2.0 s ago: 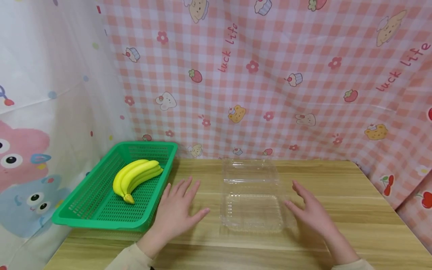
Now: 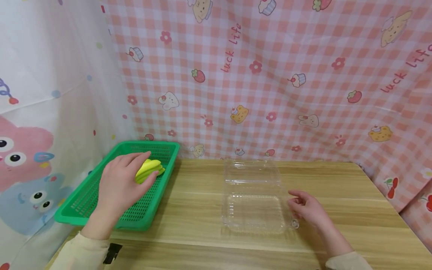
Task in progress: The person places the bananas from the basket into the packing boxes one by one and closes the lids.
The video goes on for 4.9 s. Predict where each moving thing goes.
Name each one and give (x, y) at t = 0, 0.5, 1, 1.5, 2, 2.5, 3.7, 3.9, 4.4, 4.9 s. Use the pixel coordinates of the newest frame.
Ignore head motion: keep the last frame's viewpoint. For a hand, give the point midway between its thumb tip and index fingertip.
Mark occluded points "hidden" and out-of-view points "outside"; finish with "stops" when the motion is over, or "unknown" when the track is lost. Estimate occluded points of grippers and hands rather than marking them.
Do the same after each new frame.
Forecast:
left hand: (155, 162) (152, 148) (151, 139) (148, 140) (147, 145) (151, 153) (154, 166) (154, 167) (154, 166) (154, 158)

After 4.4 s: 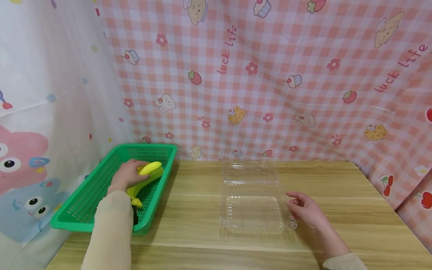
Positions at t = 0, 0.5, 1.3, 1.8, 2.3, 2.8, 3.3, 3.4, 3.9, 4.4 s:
bunch of yellow bananas: (141, 177) (143, 169) (144, 158) (149, 152) (161, 151) (179, 155) (203, 164) (208, 166) (230, 180) (249, 188)
left hand: (152, 168) (151, 161) (152, 151) (157, 144) (170, 144) (186, 150) (209, 161) (214, 163) (236, 178) (254, 186)

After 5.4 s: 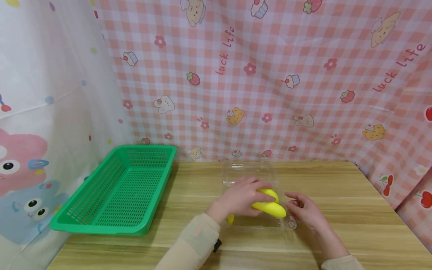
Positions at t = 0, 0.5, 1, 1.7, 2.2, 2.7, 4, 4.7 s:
left hand: (265, 203) (266, 207) (266, 207) (266, 205) (264, 205) (257, 200) (224, 174) (218, 170)
right hand: (281, 196) (281, 197) (281, 196) (281, 196) (281, 196) (282, 196) (285, 178) (281, 173)

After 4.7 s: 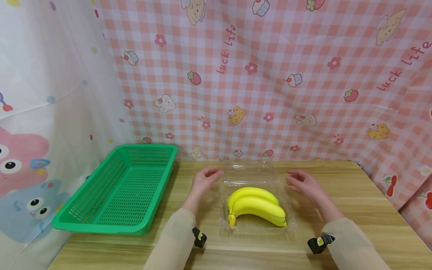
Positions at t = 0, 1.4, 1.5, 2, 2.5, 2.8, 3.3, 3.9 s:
clear plastic clamshell box: (254, 198) (253, 197) (253, 196) (253, 191) (253, 189) (253, 190) (254, 191) (254, 194)
left hand: (219, 169) (219, 166) (219, 165) (219, 160) (220, 160) (220, 161) (220, 164) (220, 169)
right hand: (283, 173) (276, 168) (277, 167) (278, 162) (278, 161) (279, 162) (280, 165) (282, 170)

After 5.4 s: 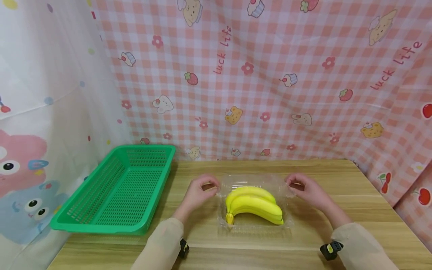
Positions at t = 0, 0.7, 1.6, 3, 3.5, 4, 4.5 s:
left hand: (217, 186) (218, 194) (217, 197) (215, 199) (215, 204) (218, 207) (220, 208)
right hand: (283, 185) (283, 192) (284, 195) (288, 197) (289, 202) (288, 202) (285, 204)

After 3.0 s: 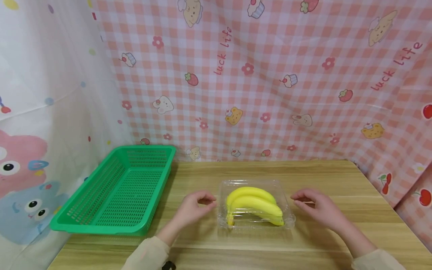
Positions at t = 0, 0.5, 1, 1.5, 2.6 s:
left hand: (215, 200) (216, 204) (218, 208) (220, 208) (221, 212)
right hand: (289, 197) (289, 203) (288, 203) (286, 204) (284, 212)

